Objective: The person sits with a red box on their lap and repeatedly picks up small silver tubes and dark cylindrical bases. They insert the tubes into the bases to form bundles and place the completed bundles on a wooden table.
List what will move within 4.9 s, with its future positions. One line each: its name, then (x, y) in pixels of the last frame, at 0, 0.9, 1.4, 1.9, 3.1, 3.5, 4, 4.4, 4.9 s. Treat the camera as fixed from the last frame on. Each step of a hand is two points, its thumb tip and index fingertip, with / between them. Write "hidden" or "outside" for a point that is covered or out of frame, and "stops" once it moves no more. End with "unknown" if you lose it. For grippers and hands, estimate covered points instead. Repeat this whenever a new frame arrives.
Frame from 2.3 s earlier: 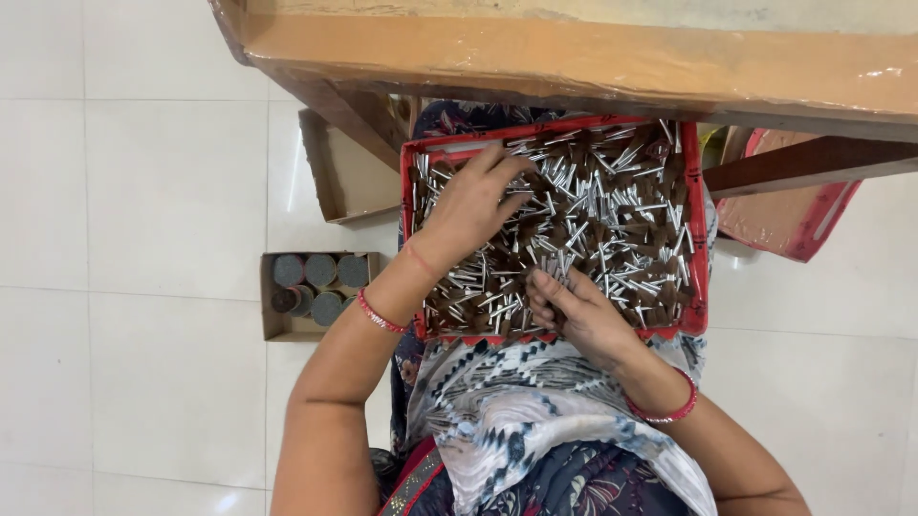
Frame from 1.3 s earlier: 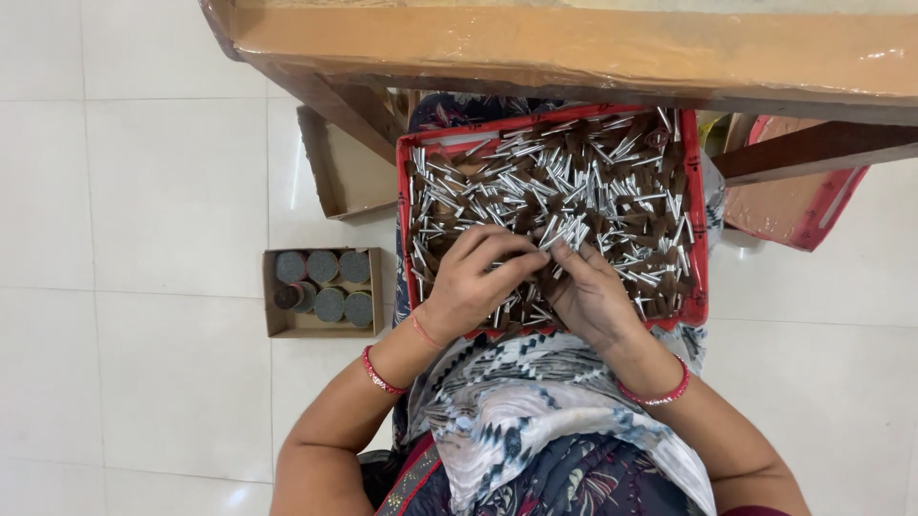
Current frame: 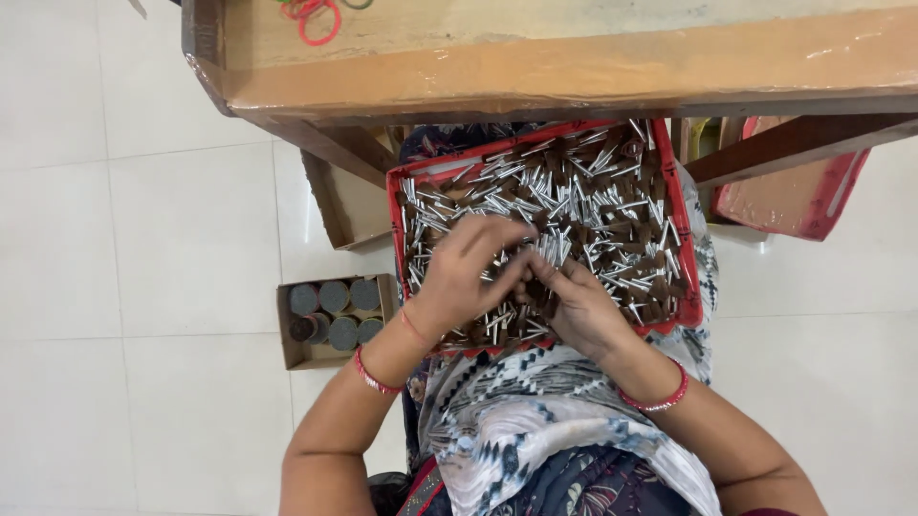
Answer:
bundle of small brown brushes with silver stems: (548, 262) (583, 246) (571, 249) (564, 257) (608, 259) (591, 254) (596, 259) (564, 269) (562, 266)
left hand: (530, 259)/(534, 236) (553, 250)/(553, 233) (534, 243)/(541, 220) (572, 312)/(579, 209) (587, 190)/(589, 170) (560, 293)/(581, 275) (528, 258)/(540, 241) (549, 230)/(552, 196) (539, 255)/(539, 241)
right hand: (545, 260)/(529, 263) (573, 242)/(561, 233) (565, 248)/(547, 240) (552, 266)/(535, 266) (608, 243)/(579, 245) (584, 248)/(567, 239) (578, 247)/(564, 238) (551, 270)/(538, 265) (544, 271)/(532, 262)

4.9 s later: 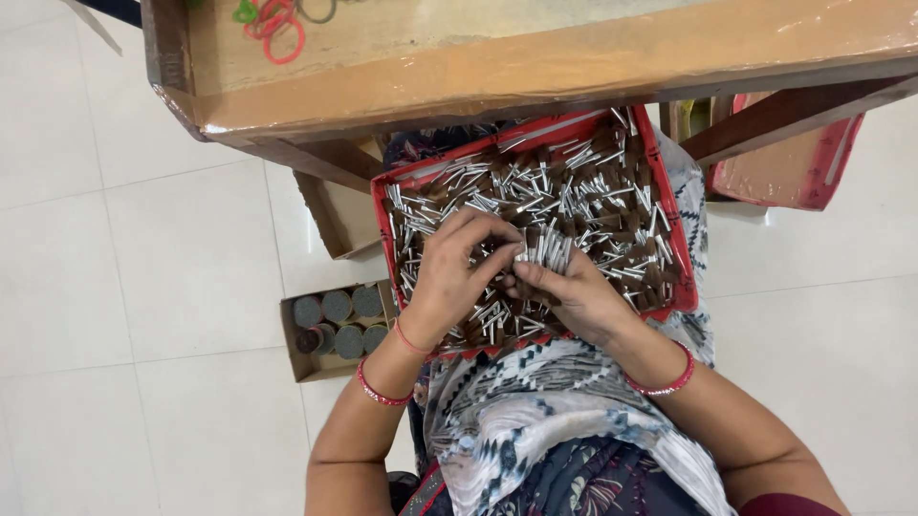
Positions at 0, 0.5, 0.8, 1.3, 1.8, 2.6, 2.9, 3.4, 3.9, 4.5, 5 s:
bundle of small brown brushes with silver stems: (544, 258) (545, 250) (532, 276) (533, 273) (533, 250) (575, 241) (570, 247) (563, 250) (540, 269) (542, 269) (546, 289)
left hand: (515, 250)/(514, 236) (514, 263)/(517, 247) (539, 318)/(544, 243) (476, 178)/(483, 142) (482, 171)/(480, 154) (505, 270)/(505, 254) (504, 243)/(495, 229) (523, 286)/(525, 270) (508, 267)/(507, 253) (516, 249)/(524, 218) (542, 333)/(557, 259)
right hand: (525, 265)/(514, 256) (545, 246)/(530, 258) (519, 285)/(509, 269) (522, 273)/(508, 277) (519, 250)/(506, 252) (563, 236)/(554, 227) (557, 240)/(545, 234) (546, 247)/(536, 242) (521, 276)/(516, 257) (523, 283)/(522, 243) (529, 296)/(519, 275)

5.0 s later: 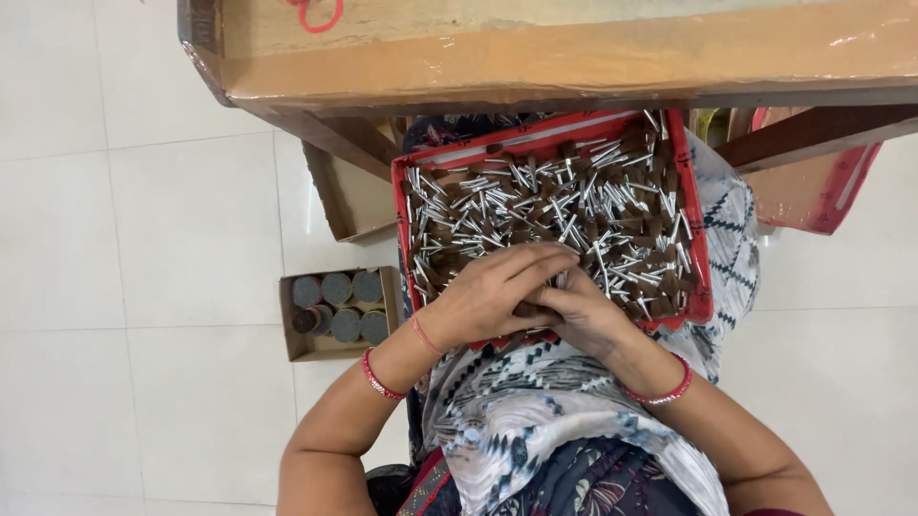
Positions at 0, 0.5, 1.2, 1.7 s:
bundle of small brown brushes with silver stems: (552, 282) (565, 265) (569, 259) (538, 276)
left hand: (546, 325)/(569, 251) (474, 187)/(481, 167) (466, 215)/(462, 203) (535, 323)/(532, 229)
right hand: (534, 289)/(525, 268) (545, 266)/(536, 263) (554, 245)/(540, 251) (531, 276)/(520, 264)

